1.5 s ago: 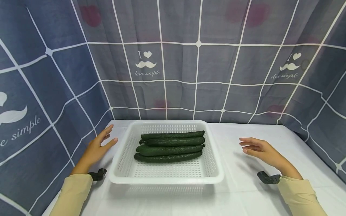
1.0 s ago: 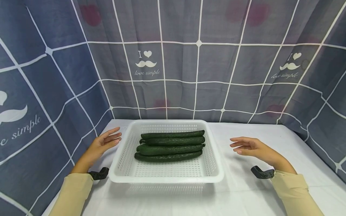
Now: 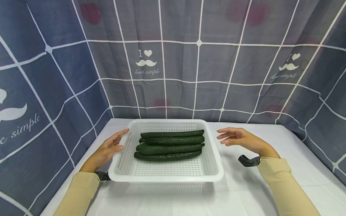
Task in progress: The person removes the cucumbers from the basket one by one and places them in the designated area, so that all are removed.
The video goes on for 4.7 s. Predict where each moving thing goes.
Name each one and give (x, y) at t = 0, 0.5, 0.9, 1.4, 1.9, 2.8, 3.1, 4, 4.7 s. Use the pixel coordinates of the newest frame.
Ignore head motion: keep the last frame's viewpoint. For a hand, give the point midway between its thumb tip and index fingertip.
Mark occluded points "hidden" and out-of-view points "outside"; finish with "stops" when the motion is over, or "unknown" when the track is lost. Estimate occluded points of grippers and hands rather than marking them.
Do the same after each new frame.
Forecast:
right hand: (221, 139) (215, 133) (211, 129) (202, 124) (195, 122) (180, 123) (177, 125) (178, 134) (179, 134)

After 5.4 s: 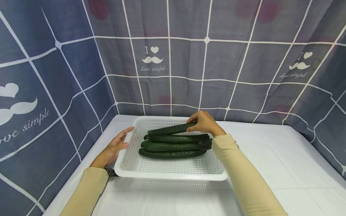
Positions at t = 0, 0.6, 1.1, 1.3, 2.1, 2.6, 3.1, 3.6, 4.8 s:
long dark green cucumber: (176, 129) (179, 126) (189, 121) (195, 120) (211, 126) (221, 126) (230, 129) (238, 128) (241, 137)
right hand: (186, 128) (192, 124) (205, 121) (210, 120) (227, 127) (238, 129) (247, 131) (254, 130) (258, 137)

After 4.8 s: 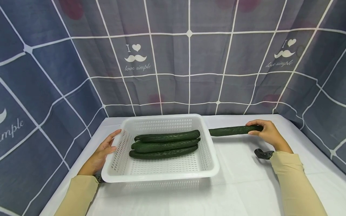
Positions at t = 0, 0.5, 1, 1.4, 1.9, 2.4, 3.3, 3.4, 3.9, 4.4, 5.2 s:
long dark green cucumber: (232, 131) (227, 134) (225, 135) (224, 135) (225, 133) stops
right hand: (248, 129) (241, 133) (239, 135) (238, 135) (239, 133) (240, 132) (239, 126) (238, 126) (231, 129) (224, 132) (214, 137)

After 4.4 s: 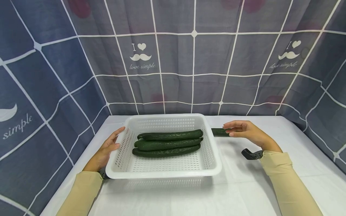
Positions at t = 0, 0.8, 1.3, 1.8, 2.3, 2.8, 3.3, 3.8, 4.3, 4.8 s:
right hand: (227, 132) (217, 137) (211, 136) (202, 133) (192, 128) (183, 125) (177, 125) (171, 124) (172, 129) (174, 136)

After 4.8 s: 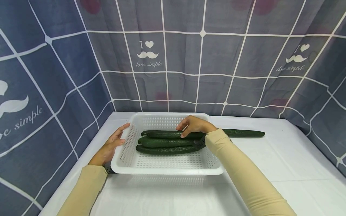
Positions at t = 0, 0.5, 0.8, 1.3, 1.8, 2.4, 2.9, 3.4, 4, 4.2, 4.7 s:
long dark green cucumber: (176, 135) (175, 136) (175, 136) (175, 133) (176, 131) (184, 129) (193, 127) (205, 127) (218, 130) (221, 130) (226, 130)
right hand: (178, 134) (180, 137) (179, 136) (178, 133) (183, 129) (195, 128) (206, 128) (217, 130) (229, 132) (232, 133) (237, 132)

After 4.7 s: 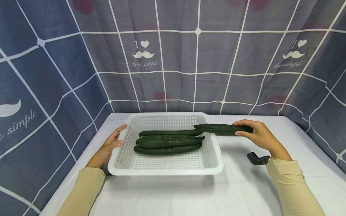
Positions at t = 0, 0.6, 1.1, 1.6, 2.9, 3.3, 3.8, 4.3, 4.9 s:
long dark green cucumber: (223, 128) (230, 127) (236, 127) (240, 129) (230, 136) stops
right hand: (235, 130) (240, 128) (245, 128) (250, 130) (244, 137) (244, 138) (244, 137) (240, 133) (232, 134)

